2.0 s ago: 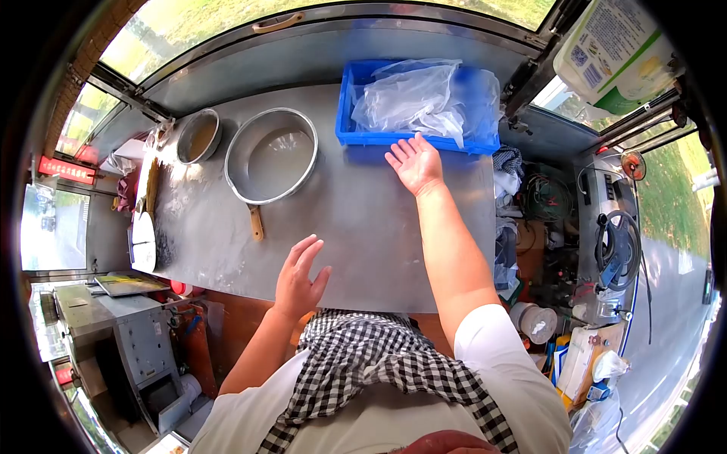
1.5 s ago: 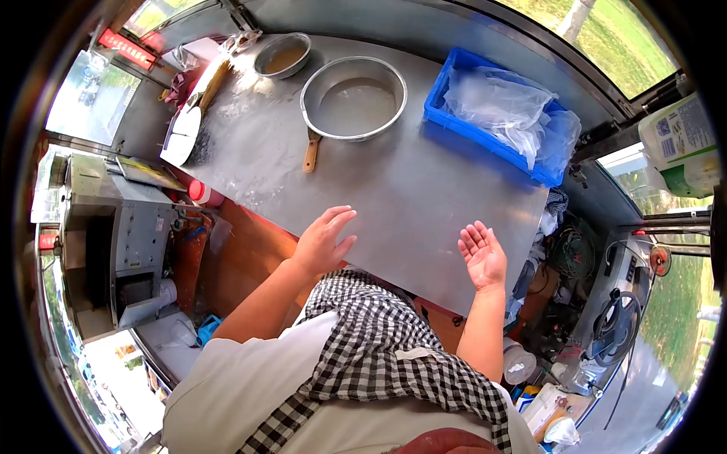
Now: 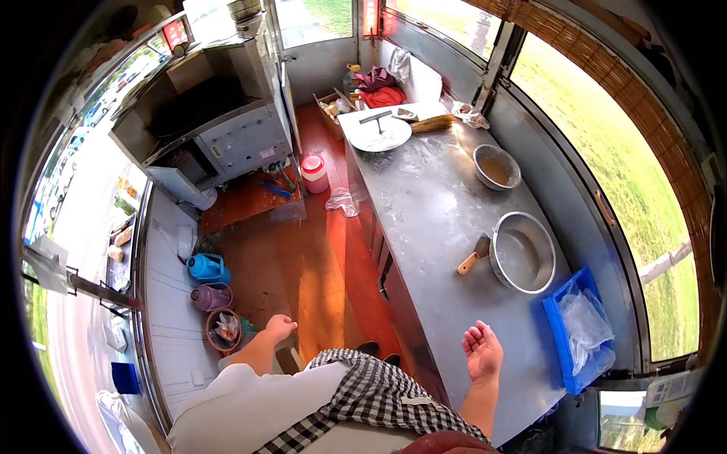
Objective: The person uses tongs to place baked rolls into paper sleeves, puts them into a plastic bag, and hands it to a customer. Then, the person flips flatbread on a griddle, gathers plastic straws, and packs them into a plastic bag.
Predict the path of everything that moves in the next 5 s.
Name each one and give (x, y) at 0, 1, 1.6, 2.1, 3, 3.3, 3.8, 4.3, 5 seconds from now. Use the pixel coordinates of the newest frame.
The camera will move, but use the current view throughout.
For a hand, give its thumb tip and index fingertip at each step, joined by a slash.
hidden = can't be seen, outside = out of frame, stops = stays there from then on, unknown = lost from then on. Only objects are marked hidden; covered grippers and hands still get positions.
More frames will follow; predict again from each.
left hand: (295, 323)/(291, 326) (280, 361)/(279, 367) (248, 351)/(247, 355) (247, 336)/(247, 342) (239, 316)/(241, 320) (214, 295)/(214, 303) (239, 338)/(242, 341) (231, 324)/(235, 328) (223, 303)/(226, 307)
right hand: (489, 328)/(480, 324) (400, 277)/(393, 277) (323, 252)/(319, 256) (288, 201)/(287, 206) (262, 179)/(262, 184) (242, 184)/(242, 190) (232, 203)/(236, 207) (222, 195)/(226, 198) (279, 193)/(282, 196)

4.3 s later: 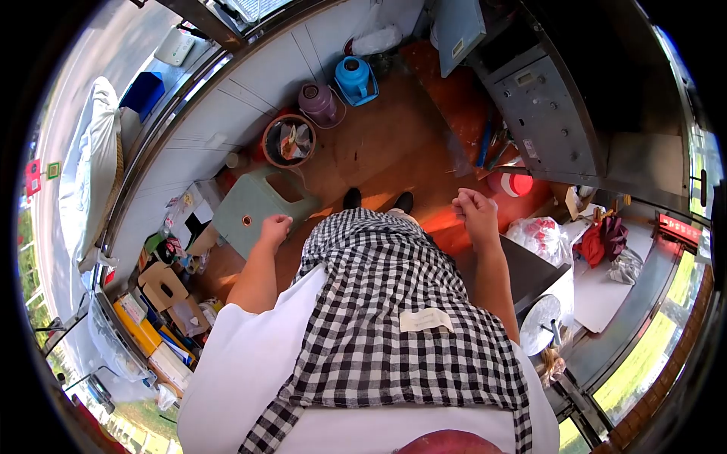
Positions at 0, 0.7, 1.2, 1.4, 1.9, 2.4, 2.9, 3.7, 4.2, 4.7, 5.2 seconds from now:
left hand: (291, 219)/(289, 219) (309, 201)/(307, 201) (305, 198)/(303, 198) (305, 200)/(303, 201) (302, 212)/(300, 213) (303, 215)/(303, 216) (312, 222)/(310, 222) (323, 214)/(321, 215) (292, 173)/(291, 176) (316, 207)/(317, 208) (360, 185)/(355, 191)
right hand: (461, 193)/(459, 191) (476, 234)/(472, 240) (473, 236)/(468, 239) (476, 228)/(471, 231) (474, 222)/(471, 229) (473, 226)/(471, 232) (480, 220)/(477, 228) (486, 198)/(484, 205) (460, 141)/(455, 144) (432, 56)/(438, 54) (425, 41)/(434, 42)

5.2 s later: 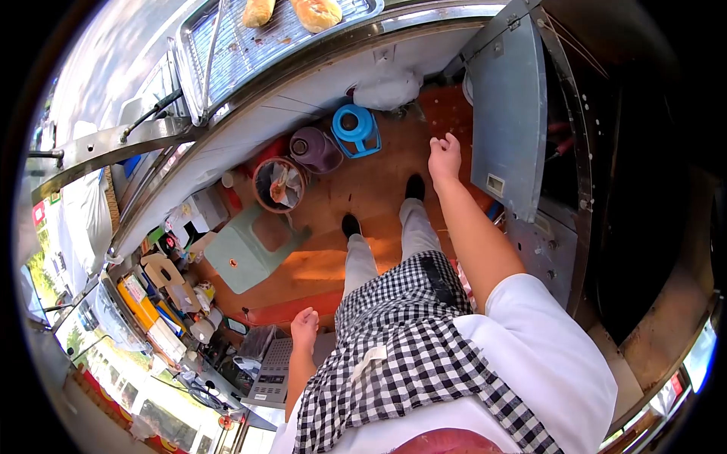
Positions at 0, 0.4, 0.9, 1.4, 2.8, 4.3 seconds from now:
left hand: (315, 312)/(313, 309) (321, 309)/(319, 306) (324, 309)/(322, 307) (323, 299)/(320, 298) (318, 298)/(317, 296) (310, 294)/(309, 291)
right hand: (433, 139)/(447, 135) (408, 90)/(415, 88) (405, 82)/(408, 81) (433, 95)/(432, 97) (348, 166)/(348, 164) (336, 123)/(339, 121)

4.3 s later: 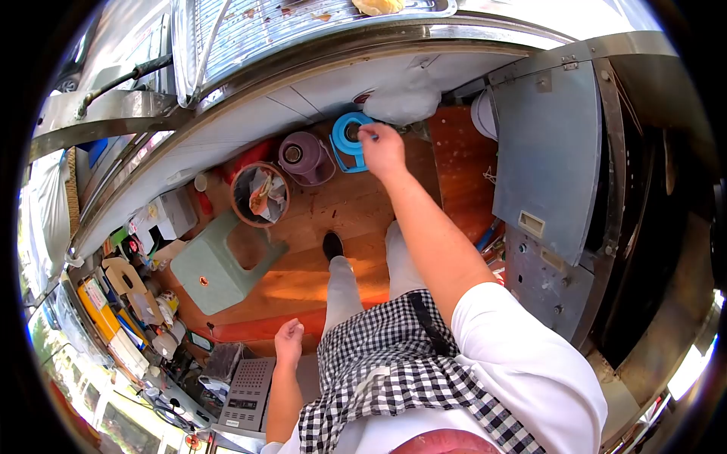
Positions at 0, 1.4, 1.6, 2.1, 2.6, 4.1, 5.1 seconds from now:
translucent plastic bag of straws: (403, 100) (436, 118) (439, 137) (425, 181) (422, 201) (340, 286) (336, 290)
left hand: (301, 326)/(299, 321) (346, 264)/(338, 250) (367, 230)/(359, 214) (397, 136)/(391, 142) (378, 200)/(368, 223) (277, 419)/(289, 374) (256, 431)/(262, 385)
right hand: (362, 132)/(362, 130) (474, 131)/(468, 134) (493, 145)/(486, 145) (493, 195)/(485, 191) (513, 230)/(505, 223) (361, 351)/(351, 334) (355, 332)/(351, 314)

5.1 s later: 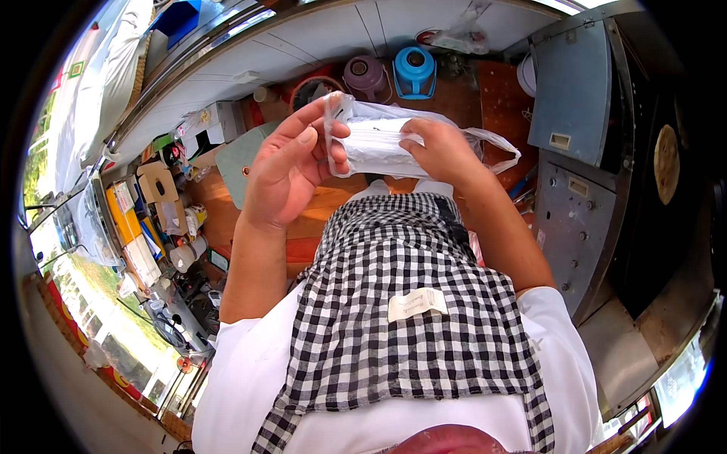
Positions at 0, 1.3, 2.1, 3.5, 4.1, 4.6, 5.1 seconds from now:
translucent plastic bag of straws: (389, 141) (385, 141) (382, 139) (384, 163) (358, 186) (403, 222) (395, 229)
right hand: (406, 145)/(404, 133) (406, 147)/(406, 136) (411, 143)/(408, 135) (397, 190)/(395, 159) (374, 198)/(379, 167) (406, 233)/(412, 211) (397, 241)/(404, 222)

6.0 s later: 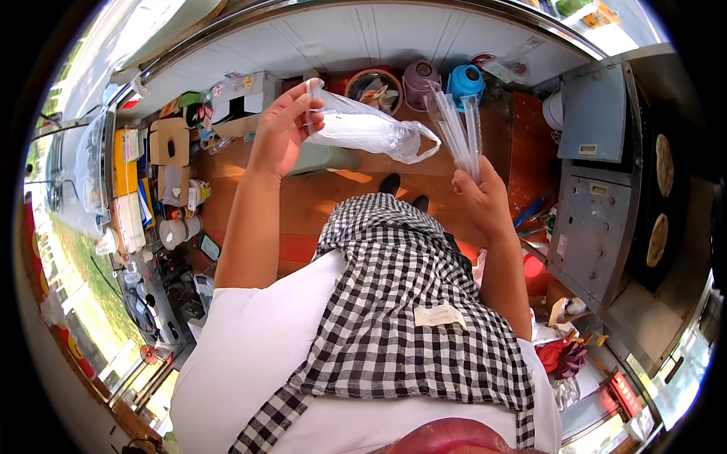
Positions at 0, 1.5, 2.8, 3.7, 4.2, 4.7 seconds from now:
translucent plastic bag of straws: (366, 128) (301, 137) stops
bunch of wrapped plastic straws: (459, 136) (418, 173) (484, 227) (480, 221) (478, 215) (479, 214)
left hand: (301, 96)/(313, 85) (428, 171)/(440, 172) (507, 228)/(505, 225) (508, 221)/(504, 218) (501, 210)/(497, 210) (499, 206)/(495, 207)
right hand: (459, 173)/(458, 167) (400, 213)/(398, 212) (519, 256)/(521, 243) (481, 255)/(478, 249) (494, 244)/(495, 238) (490, 230)/(486, 226)

